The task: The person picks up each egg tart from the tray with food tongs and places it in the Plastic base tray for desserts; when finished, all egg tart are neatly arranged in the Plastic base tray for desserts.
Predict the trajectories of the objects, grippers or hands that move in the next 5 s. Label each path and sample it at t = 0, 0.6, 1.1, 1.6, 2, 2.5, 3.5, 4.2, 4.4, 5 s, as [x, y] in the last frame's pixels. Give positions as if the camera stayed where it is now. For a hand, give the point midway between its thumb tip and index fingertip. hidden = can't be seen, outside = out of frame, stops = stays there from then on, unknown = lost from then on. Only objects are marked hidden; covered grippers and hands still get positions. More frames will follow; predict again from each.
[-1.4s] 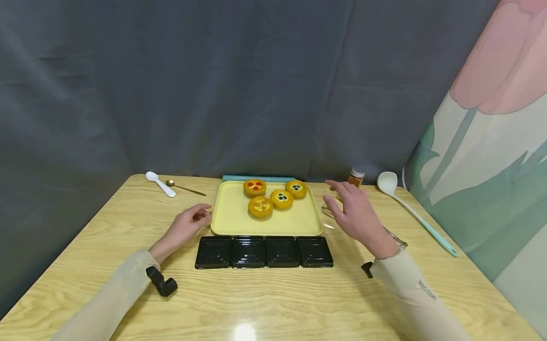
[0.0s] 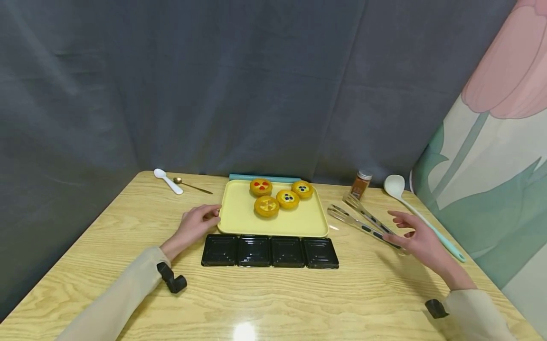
metal food tongs: [367, 220] [367, 220] [366, 220] [364, 219] [361, 216] [349, 207] [324, 197] stops
right hand: [392, 222] [388, 229] [378, 227] [376, 226] [373, 222] [362, 214] [337, 204] [336, 204] [335, 204] [341, 206]

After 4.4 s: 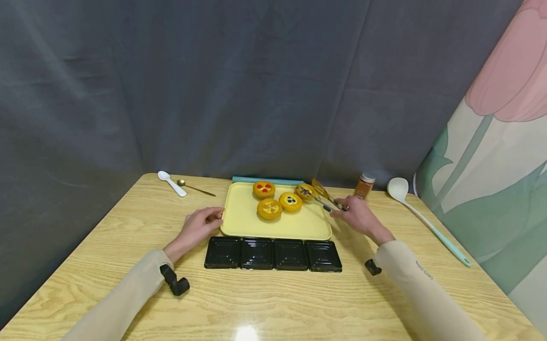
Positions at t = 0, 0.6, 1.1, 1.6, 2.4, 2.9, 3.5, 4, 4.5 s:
metal food tongs: [326, 198] [329, 199] [335, 208] [343, 222] [357, 254] [362, 264] [361, 266] [359, 255] [346, 235]
blueberry egg tart: [305, 192] [309, 192] [310, 196] [314, 208] [321, 238] [323, 247] stops
right hand: [339, 207] [344, 209] [351, 215] [357, 230] [372, 261] [376, 271] [376, 273] [375, 263] [362, 244]

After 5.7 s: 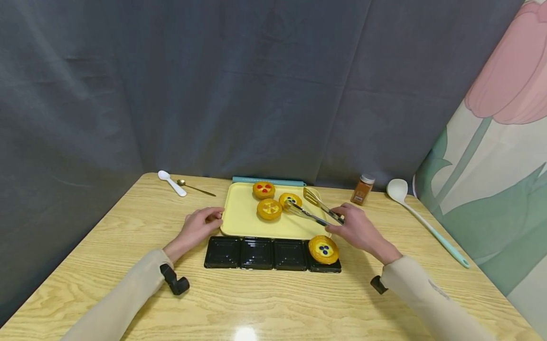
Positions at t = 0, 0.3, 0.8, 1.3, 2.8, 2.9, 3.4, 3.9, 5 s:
metal food tongs: [318, 210] [315, 209] [312, 209] [311, 209] [322, 236] [322, 238] [322, 253] [321, 258] [316, 236]
blueberry egg tart: [291, 202] [291, 202] [291, 202] [291, 203] [292, 222] [292, 225] [290, 240] [289, 246] [289, 248]
right hand: [335, 220] [332, 218] [328, 217] [328, 218] [338, 245] [339, 249] [340, 264] [340, 269] [333, 245]

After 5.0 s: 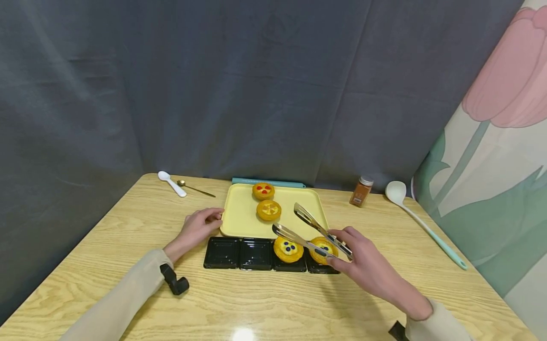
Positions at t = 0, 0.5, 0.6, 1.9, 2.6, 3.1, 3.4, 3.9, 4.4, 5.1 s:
metal food tongs: [315, 237] [307, 222] [304, 220] [288, 215] [288, 215] [289, 221] [290, 230] [289, 247] [286, 253] [289, 247]
yellow fruit egg tart: [268, 210] [268, 210] [268, 210] [269, 210] [269, 211] [268, 214] [265, 222] [260, 237] [258, 246] [258, 249]
right hand: [332, 246] [325, 231] [322, 229] [305, 222] [307, 224] [309, 230] [309, 238] [307, 252] [306, 259] [308, 254]

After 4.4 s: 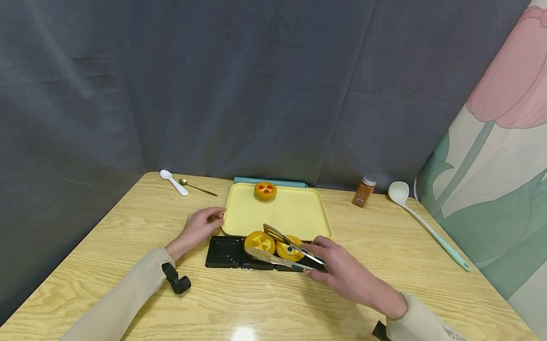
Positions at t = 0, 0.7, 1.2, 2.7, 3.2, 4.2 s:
metal food tongs: [288, 253] [291, 247] [296, 219] [281, 196] stops
right hand: [308, 259] [310, 254] [315, 228] [298, 204] stops

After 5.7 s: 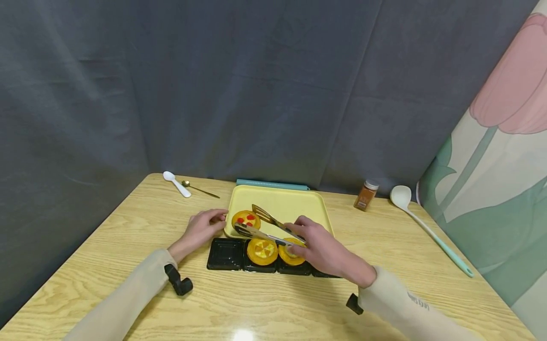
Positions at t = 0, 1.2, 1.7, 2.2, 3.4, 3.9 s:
metal food tongs: [272, 229] [256, 253] [267, 241] [309, 232] [362, 229] [366, 228]
strawberry egg tart: [246, 224] [226, 247] stops
right hand: [292, 237] [275, 256] [289, 247] [327, 241] [380, 236] [386, 238]

